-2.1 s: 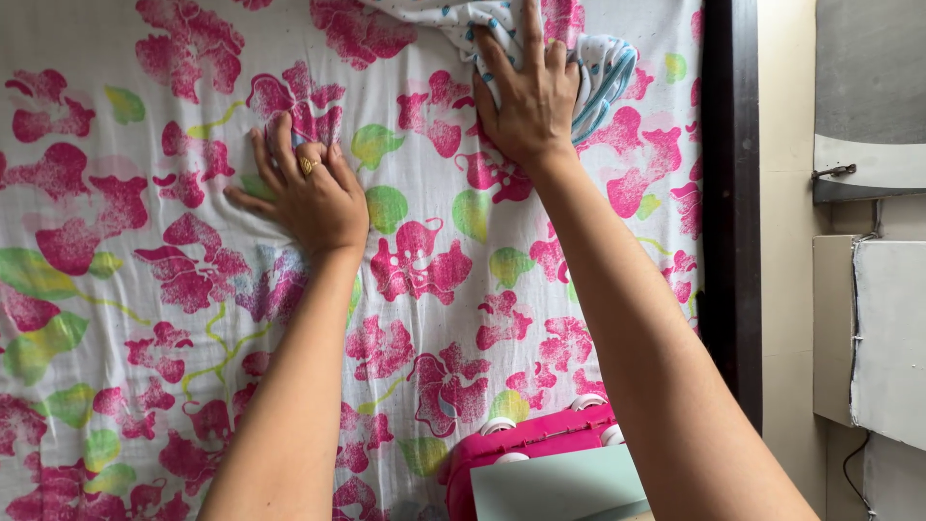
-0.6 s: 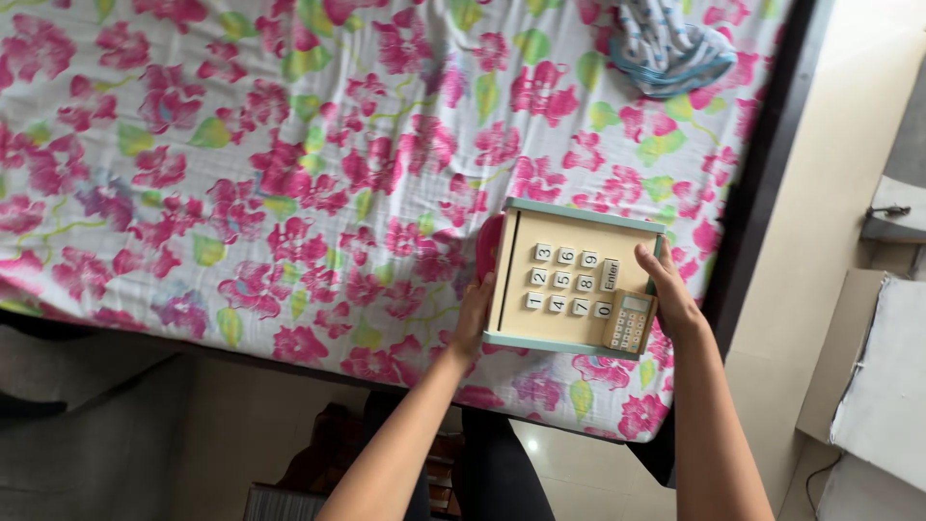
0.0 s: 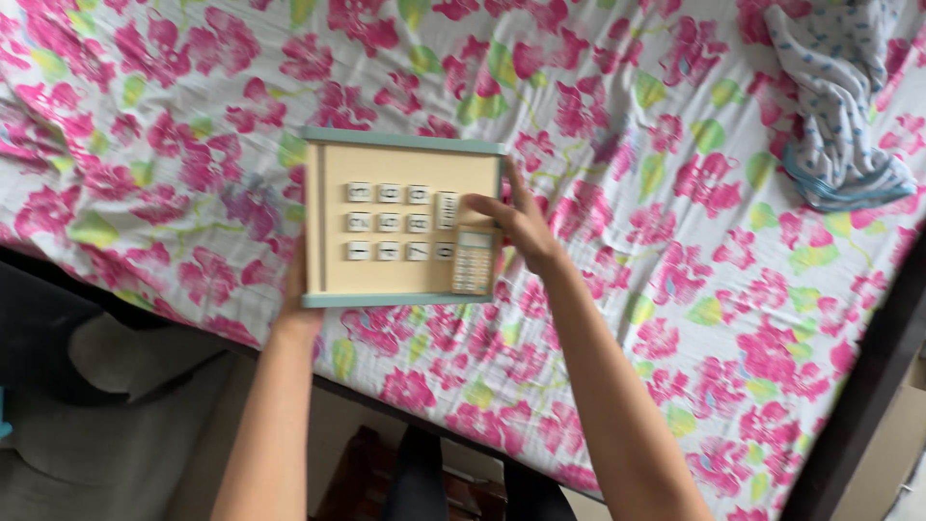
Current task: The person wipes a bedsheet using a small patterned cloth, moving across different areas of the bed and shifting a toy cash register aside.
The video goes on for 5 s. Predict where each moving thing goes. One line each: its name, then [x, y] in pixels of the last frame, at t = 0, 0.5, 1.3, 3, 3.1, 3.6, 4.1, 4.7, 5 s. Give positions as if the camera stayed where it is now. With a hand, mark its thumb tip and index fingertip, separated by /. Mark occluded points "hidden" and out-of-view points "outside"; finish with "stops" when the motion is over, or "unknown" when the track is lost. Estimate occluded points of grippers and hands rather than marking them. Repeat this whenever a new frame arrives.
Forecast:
white cloth with blue dots: [839, 116] [839, 116] [902, 133] [699, 162] [744, 148] [523, 307] [607, 247] outside [552, 279]
toy cash register: [405, 220] [273, 179] [355, 220] stops
pink plastic case: [492, 243] [392, 177] [296, 308] stops
left hand: [306, 233]/[328, 212] [190, 249]/[211, 222] [536, 203]/[526, 181] [521, 239]/[513, 206] [518, 258]/[509, 226] [449, 264]/[453, 257] [410, 315]/[421, 308] [360, 345]/[374, 342] [324, 362]/[340, 357]
right hand: [472, 201]/[503, 153] [366, 152]/[396, 106] [834, 157]/outside [759, 197]/[766, 169] [749, 182]/[780, 141] [529, 381]/[519, 344] [620, 295]/[642, 264] [436, 511]/[429, 476] [538, 319]/[559, 286]

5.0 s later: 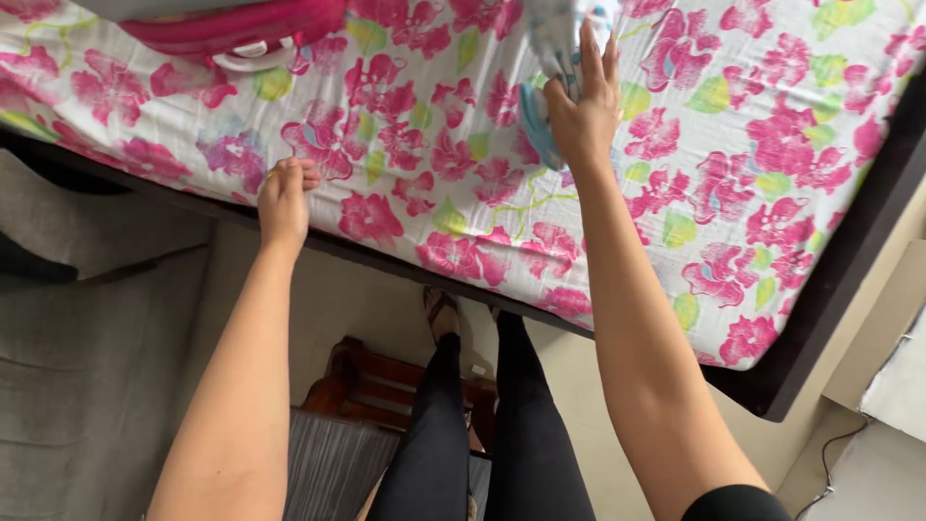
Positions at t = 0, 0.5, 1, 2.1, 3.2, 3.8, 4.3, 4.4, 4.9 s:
white cloth with blue dots: [561, 58] [328, 231] [571, 35] [409, 259] [554, 41] [769, 285] [807, 170] [679, 202] [636, 195]
left hand: [291, 157]/[312, 165] [273, 145]/[266, 150] [250, 101]/[273, 114] [384, 112]/[401, 78] [496, 188]/[453, 77] [465, 206]/[462, 101] [475, 238]/[499, 134] [473, 228]/[497, 145] [492, 163]/[454, 122]
right hand: [547, 95]/[576, 36] [352, 286]/[326, 251] [496, 90]/[517, 54] [444, 308]/[413, 284] [545, 118]/[523, 74] [694, 324]/[721, 289] [719, 228]/[783, 188] [615, 256]/[633, 223] [673, 213]/[668, 157]

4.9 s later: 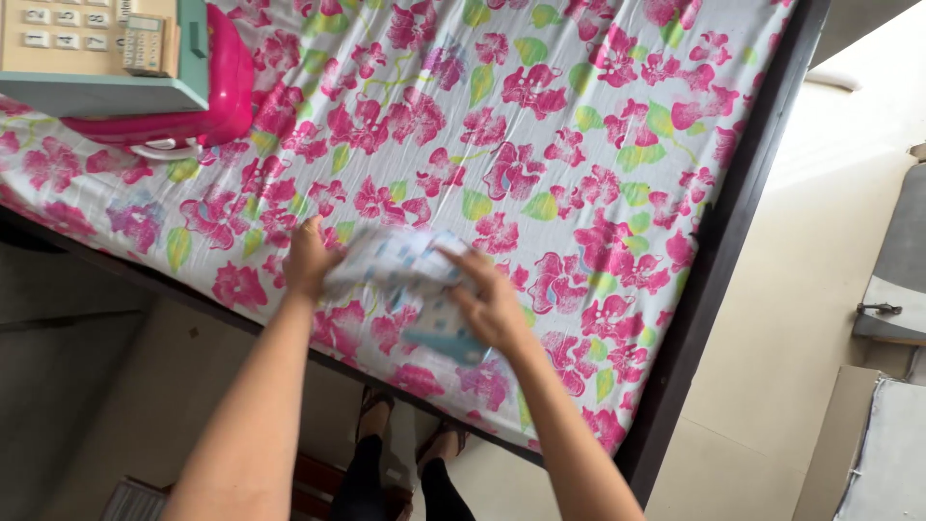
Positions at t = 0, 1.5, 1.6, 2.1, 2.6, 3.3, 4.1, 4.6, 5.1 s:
white cloth with blue dots: [412, 278] [450, 173] [450, 173] [450, 173] [493, 126] [712, 155] [752, 98] [655, 181] [602, 295]
left hand: [358, 254]/[329, 220] [606, 283]/[623, 194] [605, 273]/[619, 197] [615, 281]/[624, 187] [639, 264]/[645, 181] [603, 288]/[613, 200] [548, 283]/[571, 205] [541, 266]/[571, 204] [496, 313]/[537, 262]
right hand: [446, 295]/[434, 251] [665, 212]/[663, 205] [673, 211]/[667, 203] [716, 193]/[757, 154] [542, 157]/[525, 135] [639, 200]/[662, 178] [714, 181]/[723, 142] [616, 211]/[649, 171] [557, 316]/[610, 276]

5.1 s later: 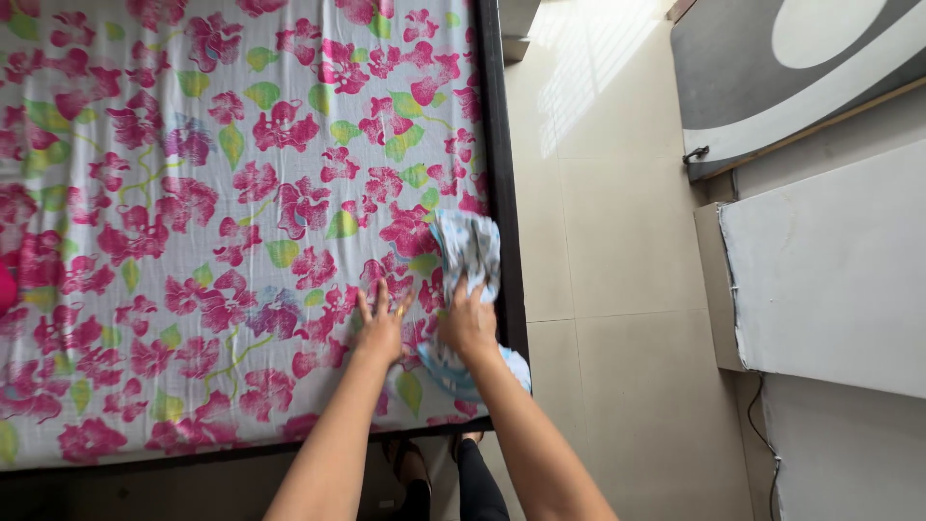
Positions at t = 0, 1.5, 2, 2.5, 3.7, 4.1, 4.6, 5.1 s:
white cloth with blue dots: [472, 289] [379, 192] [365, 45] [388, 75] [341, 117] [345, 169] outside [410, 78]
left hand: [404, 349]/[413, 290] [372, 257]/[337, 237] [405, 248]/[322, 231] [412, 246]/[317, 237] [396, 254]/[299, 256] [375, 243]/[304, 256] [414, 140]/[373, 134] [408, 147]/[373, 137]
right hand: [448, 325]/[470, 272] [419, 207]/[387, 196] [374, 140]/[339, 88] [423, 112]/[404, 87] [365, 195]/[333, 154] [382, 206]/[358, 197] [446, 47]/[421, 14] [449, 108]/[426, 90]

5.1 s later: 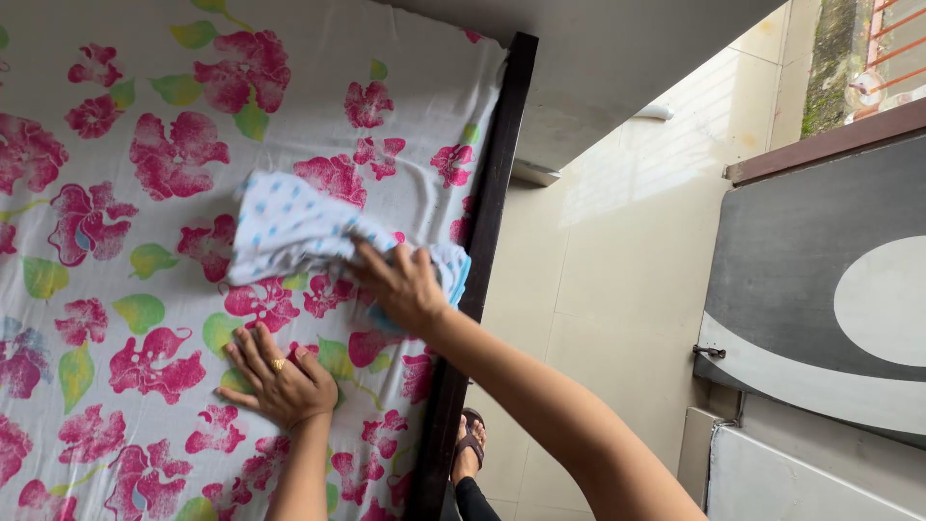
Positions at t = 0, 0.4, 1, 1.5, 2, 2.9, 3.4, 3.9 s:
white cloth with blue dots: [330, 239] [375, 119] [342, 100] [352, 172] [447, 67] [377, 146] [418, 88] [300, 186]
left hand: [300, 348]/[254, 324] [287, 354]/[249, 336] [304, 221]/[279, 194] [315, 222]/[292, 197] [315, 232]/[305, 198] [306, 242]/[286, 218] [293, 253]/[276, 221] [321, 248]/[274, 212]
right hand: [375, 288]/[346, 263] [375, 202]/[342, 164] [364, 166]/[357, 139] [325, 229]/[333, 183] [419, 110]/[438, 57] [332, 214]/[324, 181] [398, 107]/[399, 97] [313, 228]/[305, 218]

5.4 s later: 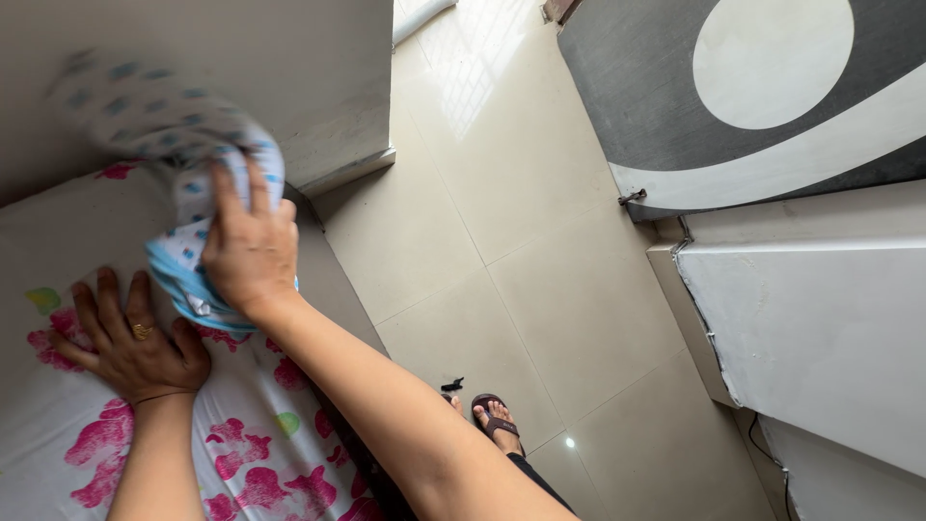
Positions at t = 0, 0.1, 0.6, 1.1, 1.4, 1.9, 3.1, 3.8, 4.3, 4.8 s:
white cloth with blue dots: [203, 166] [238, 162] [248, 229] [391, 345] [441, 356] [566, 423] hidden [582, 316] outside outside
left hand: [176, 314]/[140, 277] [172, 311]/[136, 274] [131, 271]/[84, 235] [211, 355]/[183, 302] [288, 426]/[271, 410] [465, 373]/[462, 289] unknown
right hand: [219, 225]/[211, 168] [232, 222]/[242, 166] [203, 255]/[239, 200] [367, 358]/[382, 303] [461, 337]/[446, 311] [698, 387]/[596, 335] unknown

